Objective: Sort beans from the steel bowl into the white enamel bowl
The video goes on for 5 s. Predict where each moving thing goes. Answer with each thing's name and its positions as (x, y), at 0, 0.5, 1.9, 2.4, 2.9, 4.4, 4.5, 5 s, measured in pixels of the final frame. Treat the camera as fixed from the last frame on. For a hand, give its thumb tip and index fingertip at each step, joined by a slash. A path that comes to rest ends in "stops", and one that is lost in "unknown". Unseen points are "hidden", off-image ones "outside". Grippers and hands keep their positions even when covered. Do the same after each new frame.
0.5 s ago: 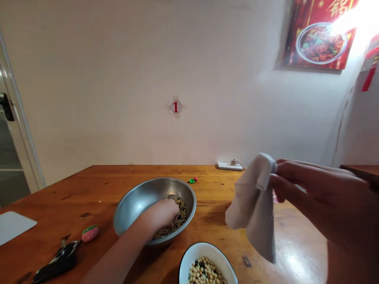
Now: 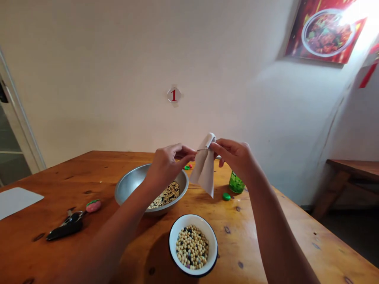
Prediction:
white cloth: (205, 165) (205, 169) (196, 167) (200, 172) (195, 171) (195, 173) (195, 173) (197, 170)
left hand: (195, 155)/(194, 155) (205, 155)/(204, 154) (194, 160)/(195, 158) (196, 161)/(195, 160) (195, 163)/(193, 160) (196, 163)/(198, 158) (195, 163)/(198, 157) (194, 157)/(201, 152)
right hand: (210, 143)/(206, 152) (208, 143)/(208, 152) (198, 163)/(196, 164) (203, 163)/(199, 166) (198, 169)/(194, 167) (195, 164)/(191, 164) (196, 164)/(192, 164) (201, 157)/(197, 159)

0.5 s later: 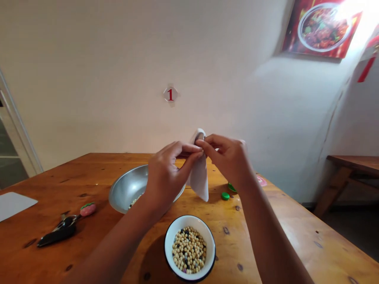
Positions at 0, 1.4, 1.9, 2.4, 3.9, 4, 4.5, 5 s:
white cloth: (199, 167) (191, 166) (196, 171) (190, 169) (190, 172) (189, 172) (192, 169) (188, 177)
left hand: (199, 152)/(197, 151) (189, 158)/(190, 156) (191, 160)/(190, 158) (189, 162)/(187, 158) (191, 161)/(192, 156) (190, 161)/(192, 155) (188, 155)/(195, 149) (191, 165)/(193, 155)
right hand: (201, 140)/(203, 149) (193, 162)/(191, 163) (199, 161)/(195, 165) (192, 167)/(188, 166) (189, 162)/(186, 162) (191, 162)/(187, 162) (195, 155)/(192, 157) (189, 168)/(185, 167)

